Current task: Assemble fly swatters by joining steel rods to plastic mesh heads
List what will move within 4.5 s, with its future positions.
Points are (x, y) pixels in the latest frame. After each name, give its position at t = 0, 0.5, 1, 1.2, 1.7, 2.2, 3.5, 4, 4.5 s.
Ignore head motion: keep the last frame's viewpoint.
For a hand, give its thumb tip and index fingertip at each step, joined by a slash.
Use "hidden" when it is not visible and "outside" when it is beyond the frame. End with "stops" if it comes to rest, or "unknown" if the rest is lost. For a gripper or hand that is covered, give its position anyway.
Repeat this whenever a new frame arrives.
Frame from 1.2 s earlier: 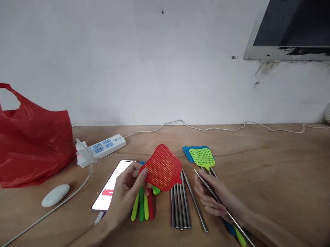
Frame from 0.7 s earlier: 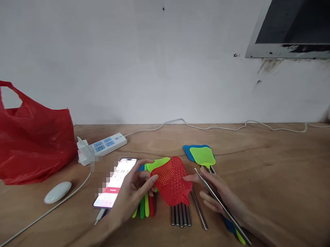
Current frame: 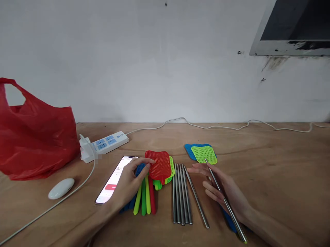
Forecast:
steel rod: (226, 201) (225, 201) (225, 201) (225, 201) (220, 196) (206, 186) (192, 190) (194, 189) (195, 193)
steel rod: (196, 197) (196, 197) (196, 197) (196, 197) (196, 197) (196, 197) (190, 192) stops
left hand: (149, 163)/(153, 163) (152, 169)/(159, 166) (160, 184)/(163, 173) (161, 182)/(163, 170) (160, 181)/(163, 169) (162, 188)/(169, 182) (169, 210)/(177, 205) (170, 216)/(180, 210) (170, 215)/(181, 209)
right hand: (205, 164)/(197, 169) (203, 164)/(196, 173) (203, 164)/(197, 175) (203, 164)/(198, 175) (208, 158)/(203, 174) (197, 171)/(197, 157) (199, 222)/(201, 210) (201, 204)/(193, 200) (203, 212)/(196, 209)

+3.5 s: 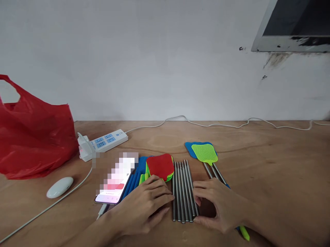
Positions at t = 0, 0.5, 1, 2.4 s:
left hand: (169, 208)/(177, 204) (170, 215)/(180, 208) (170, 214)/(181, 207) (170, 204)/(179, 205)
right hand: (199, 220)/(201, 208) (201, 202)/(193, 198) (203, 210)/(196, 207) (213, 168)/(209, 161)

